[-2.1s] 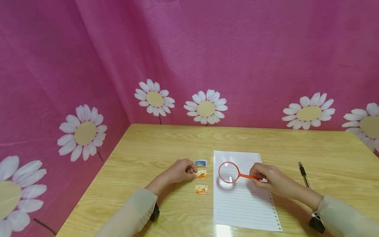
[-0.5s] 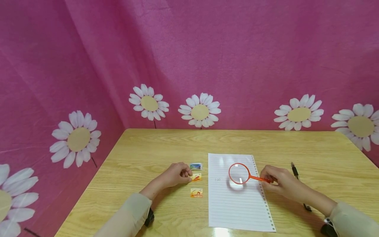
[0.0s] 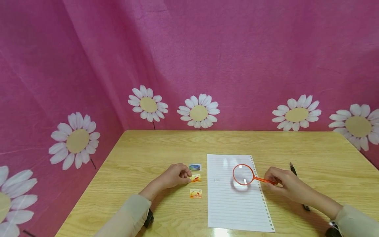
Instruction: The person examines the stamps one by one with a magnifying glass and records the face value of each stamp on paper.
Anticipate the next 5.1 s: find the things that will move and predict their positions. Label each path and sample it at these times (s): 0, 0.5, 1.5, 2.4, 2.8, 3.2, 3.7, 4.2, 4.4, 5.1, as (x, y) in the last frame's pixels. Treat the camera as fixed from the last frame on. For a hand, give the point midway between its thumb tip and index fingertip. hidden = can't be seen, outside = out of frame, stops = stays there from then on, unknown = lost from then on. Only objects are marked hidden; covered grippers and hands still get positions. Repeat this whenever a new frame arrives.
orange magnifying glass: (250, 176) (257, 177) (269, 179) (276, 178) (278, 173) (280, 173) (280, 175) (280, 177) (280, 179) (277, 180)
right hand: (264, 180) (270, 181) (284, 185) (291, 186) (292, 182) (291, 181) (290, 183) (290, 187) (288, 190) (283, 194)

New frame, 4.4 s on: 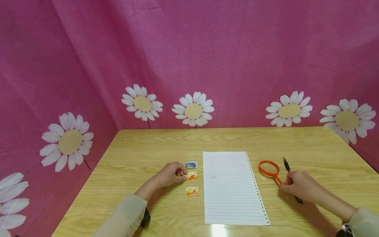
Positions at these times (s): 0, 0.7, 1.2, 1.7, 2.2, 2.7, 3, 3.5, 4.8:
black pen: (288, 168) (288, 168) (288, 168) (288, 168) (288, 168) (288, 168) (288, 168) (293, 182) (300, 181)
left hand: (190, 174) (189, 174) (189, 174) (190, 175) (194, 182) (200, 194) (205, 201) (210, 209) (211, 211)
right hand: (281, 184) (277, 189) (277, 183) (282, 171) (283, 165) (282, 162) (283, 162) (283, 163) (286, 160)

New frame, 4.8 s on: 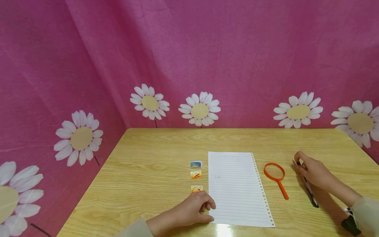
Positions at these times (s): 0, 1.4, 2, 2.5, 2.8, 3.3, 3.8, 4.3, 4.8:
black pen: (307, 184) (297, 177) (302, 150) (302, 165) (285, 164) (266, 166) (248, 166) (244, 166) (242, 165)
right hand: (293, 162) (288, 163) (284, 158) (278, 160) (269, 166) (255, 171) (243, 173) (240, 173) (239, 173)

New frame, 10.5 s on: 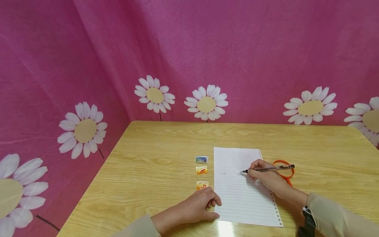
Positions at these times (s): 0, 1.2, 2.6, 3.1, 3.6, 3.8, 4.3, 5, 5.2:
black pen: (268, 169) (279, 168) (313, 168) (327, 169) (343, 169) (348, 170) (350, 170) stops
right hand: (248, 168) (256, 165) (281, 164) (291, 164) (304, 163) (308, 163) (311, 159) stops

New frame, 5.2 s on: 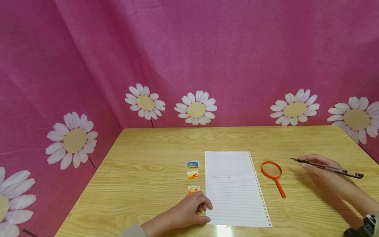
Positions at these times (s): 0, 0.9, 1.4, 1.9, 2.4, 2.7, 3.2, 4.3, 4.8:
black pen: (327, 168) (321, 180) (299, 184) (292, 184) stops
right hand: (296, 160) (302, 158) (290, 164) (289, 163) (289, 165) (287, 167) (282, 175) (279, 188) (280, 185)

